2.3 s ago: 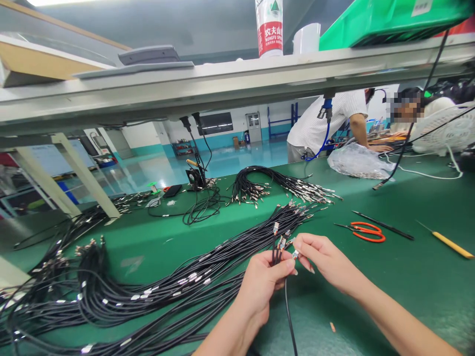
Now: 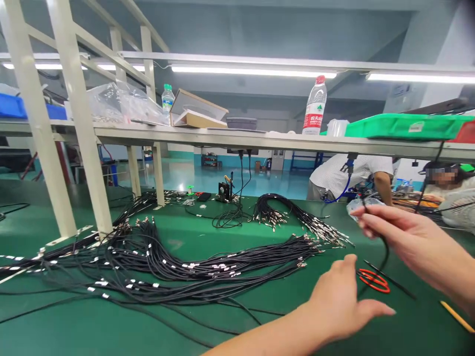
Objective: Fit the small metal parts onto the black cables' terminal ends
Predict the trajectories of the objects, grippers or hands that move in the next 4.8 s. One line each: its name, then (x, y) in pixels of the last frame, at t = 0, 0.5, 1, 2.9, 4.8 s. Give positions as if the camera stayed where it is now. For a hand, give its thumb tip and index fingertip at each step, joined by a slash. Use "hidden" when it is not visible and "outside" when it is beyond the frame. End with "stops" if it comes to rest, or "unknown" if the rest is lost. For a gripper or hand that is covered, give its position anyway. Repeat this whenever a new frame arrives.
black cable with metal terminals: hidden (337, 217) (343, 226) (289, 197) (283, 195)
left hand: (401, 317)/(358, 263) (384, 278)/(360, 249) (351, 202)/(362, 219) (227, 220)/(224, 203) unknown

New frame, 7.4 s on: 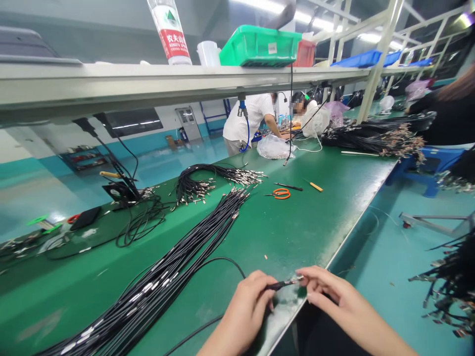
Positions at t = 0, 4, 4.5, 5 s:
small bunch of black cables: (202, 328) hidden (210, 349) (285, 244)

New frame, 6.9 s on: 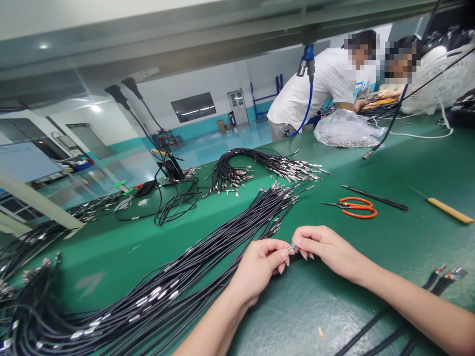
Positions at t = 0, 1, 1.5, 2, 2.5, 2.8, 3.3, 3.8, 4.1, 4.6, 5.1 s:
black cable with metal terminals: (193, 321) (191, 325) (192, 320) (191, 317) (190, 318) (188, 319) (189, 321) (190, 317) (191, 311) (185, 318) (164, 349)
left hand: (292, 252)/(296, 257) (294, 253)/(290, 249) (296, 250)/(292, 252) (293, 252)/(291, 254) (290, 252)/(289, 256) (289, 251)/(289, 253) (289, 250)/(290, 255) (287, 247)/(281, 239) (281, 242)/(282, 244) (291, 263)/(301, 265) (280, 276)/(293, 267)
right hand: (296, 241)/(303, 254) (298, 243)/(297, 253) (296, 243)/(299, 254) (295, 242)/(301, 255) (295, 244)/(301, 256) (295, 242)/(300, 255) (295, 242)/(298, 255) (306, 221)/(303, 229) (312, 233)/(298, 218) (298, 264)/(282, 247) (291, 262)/(298, 271)

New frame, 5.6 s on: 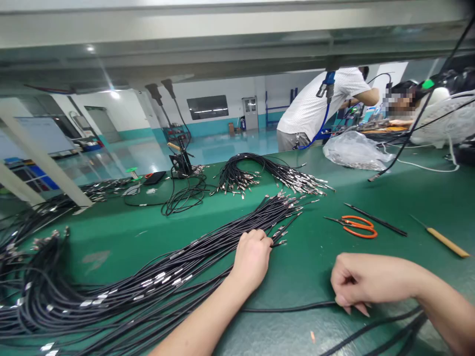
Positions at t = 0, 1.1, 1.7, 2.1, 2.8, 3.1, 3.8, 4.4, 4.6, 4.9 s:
black cable with metal terminals: (186, 318) (191, 308) (191, 308) (191, 308) (191, 308) (191, 308) (182, 313) (175, 331) (170, 336) (167, 338)
black cable with metal terminals: (186, 302) (199, 292) (198, 297) (198, 298) (190, 318) (191, 318) (181, 328) (175, 334) (171, 339) (168, 342)
left hand: (269, 247)/(274, 248) (302, 260)/(303, 262) (303, 257)/(300, 260) (302, 259)/(300, 264) (304, 265)/(300, 261) (302, 263)/(299, 260) (315, 345)/(314, 334) (309, 344)/(314, 343) (309, 339)/(310, 338) (330, 333)/(324, 346)
right hand: (345, 300)/(352, 314) (304, 248)/(312, 262) (306, 251)/(313, 263) (304, 250)/(312, 263) (303, 250)/(313, 263) (304, 251)/(314, 265) (322, 268)/(329, 278) (308, 245)/(303, 246) (304, 249)/(292, 240) unknown

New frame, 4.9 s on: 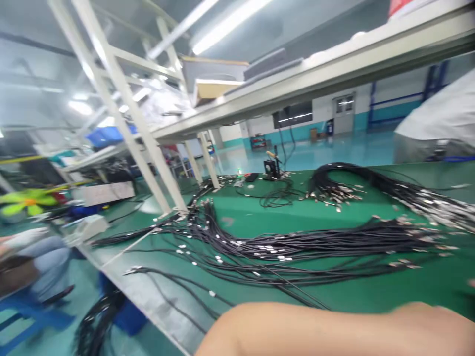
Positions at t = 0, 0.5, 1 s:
left hand: outside outside (389, 264)/(390, 258)

